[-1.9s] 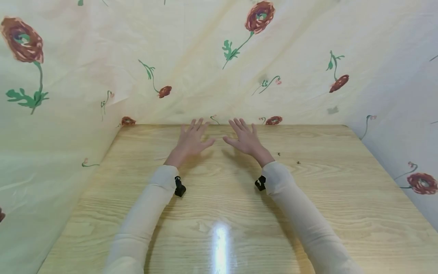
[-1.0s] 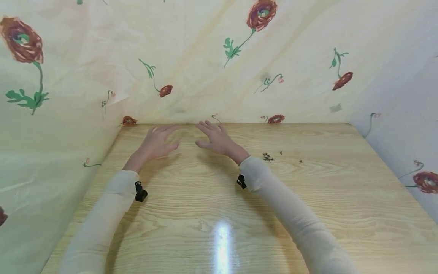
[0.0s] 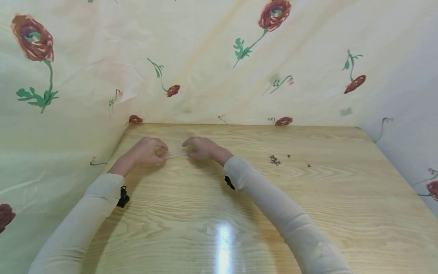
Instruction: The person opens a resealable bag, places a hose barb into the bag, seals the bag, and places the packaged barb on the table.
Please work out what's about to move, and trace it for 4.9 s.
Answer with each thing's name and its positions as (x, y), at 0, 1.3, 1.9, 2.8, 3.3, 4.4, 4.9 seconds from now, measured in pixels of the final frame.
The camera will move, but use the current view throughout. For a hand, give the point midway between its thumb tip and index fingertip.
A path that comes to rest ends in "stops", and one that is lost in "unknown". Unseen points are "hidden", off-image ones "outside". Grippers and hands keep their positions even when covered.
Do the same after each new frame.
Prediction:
clear resealable plastic bag: (176, 149) (186, 151) (197, 153) (211, 146) (221, 146) (224, 147) (224, 148)
left hand: (173, 155) (187, 161) (196, 160) (210, 141) (221, 132) (228, 126) (230, 128)
right hand: (192, 150) (203, 156) (213, 159) (227, 143) (235, 134) (243, 133) (244, 135)

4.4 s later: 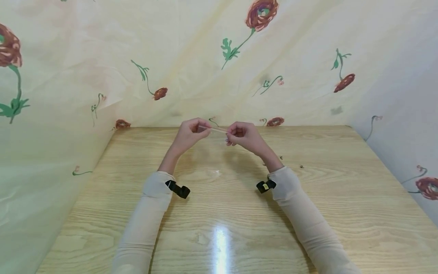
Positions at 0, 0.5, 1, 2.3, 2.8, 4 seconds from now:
clear resealable plastic bag: (215, 151) (215, 151) (216, 157) (219, 143) stops
left hand: (218, 129) (221, 130) (227, 138) (228, 129) (229, 130) (226, 129)

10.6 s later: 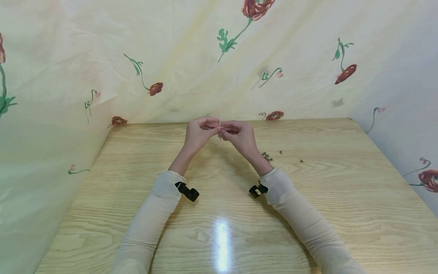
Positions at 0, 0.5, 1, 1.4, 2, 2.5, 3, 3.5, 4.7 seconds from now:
left hand: (227, 125) (228, 126) (227, 126) (227, 126) (227, 126) (225, 126) (223, 127) (220, 126) (217, 125)

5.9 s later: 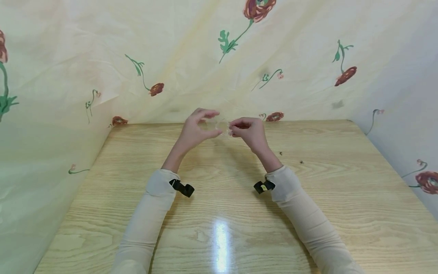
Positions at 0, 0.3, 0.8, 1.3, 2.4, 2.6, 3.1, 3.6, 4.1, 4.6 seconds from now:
clear resealable plastic bag: (222, 129) (221, 131) (219, 133) (220, 134) (223, 139) stops
left hand: (227, 122) (232, 126) (233, 132) (232, 133) (234, 137) stops
right hand: (237, 125) (236, 126) (234, 130) (234, 131) (246, 126) (250, 128) (259, 136) (269, 145) (277, 153) (279, 157)

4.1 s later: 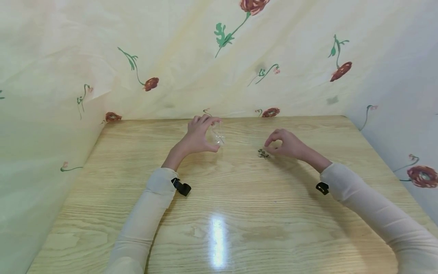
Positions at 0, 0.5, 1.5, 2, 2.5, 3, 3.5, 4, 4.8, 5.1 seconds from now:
small metal hose barb: hidden hidden (268, 156) (268, 156) (268, 156) (268, 155) (266, 152) (263, 147) (250, 134) (245, 131)
right hand: (273, 149) (276, 153) (276, 156) (276, 157) (276, 156) (277, 156) (275, 153) (272, 146) (259, 135) (254, 132)

